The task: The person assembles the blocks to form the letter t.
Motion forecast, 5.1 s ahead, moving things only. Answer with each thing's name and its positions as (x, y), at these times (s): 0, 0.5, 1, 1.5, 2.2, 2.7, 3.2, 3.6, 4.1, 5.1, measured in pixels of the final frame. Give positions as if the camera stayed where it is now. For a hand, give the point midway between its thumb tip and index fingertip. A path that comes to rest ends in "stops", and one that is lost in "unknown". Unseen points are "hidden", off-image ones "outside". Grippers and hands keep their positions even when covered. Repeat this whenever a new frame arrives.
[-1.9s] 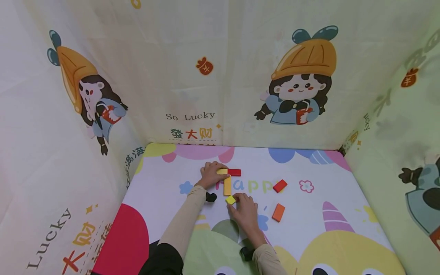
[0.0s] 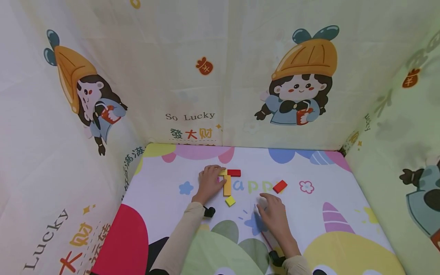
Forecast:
orange rectangular block: (278, 213) (278, 213) (279, 213) (278, 214) (268, 206) (256, 191) (245, 177) (236, 169) (230, 164) (228, 164)
right hand: (260, 203) (272, 207) (275, 212) (276, 217) (268, 210) (254, 195) (243, 180) (234, 171) (227, 166) (225, 164)

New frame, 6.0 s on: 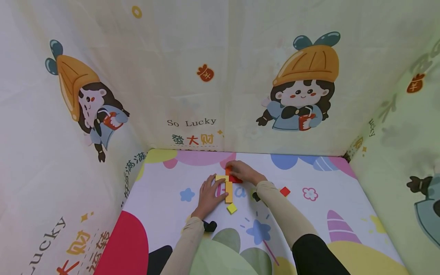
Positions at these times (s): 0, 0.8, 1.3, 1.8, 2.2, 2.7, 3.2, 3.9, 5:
right hand: (226, 172) (227, 170) (228, 172) (229, 172) (232, 175) (239, 179) (254, 184) (273, 190) (282, 197)

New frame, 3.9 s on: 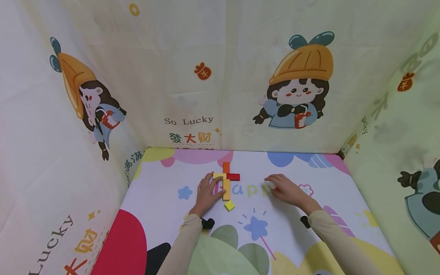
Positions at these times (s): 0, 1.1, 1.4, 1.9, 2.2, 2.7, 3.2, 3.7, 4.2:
red rectangular block: hidden (279, 190) (279, 190) (275, 192) (271, 195) (266, 199) (258, 203) (252, 206) (246, 208)
left hand: (223, 186) (223, 186) (223, 186) (223, 186) (223, 186) (222, 185) (217, 192) (221, 205) (227, 209)
right hand: (270, 187) (279, 193) (278, 195) (274, 195) (270, 197) (264, 202) (256, 206) (250, 209) (244, 211)

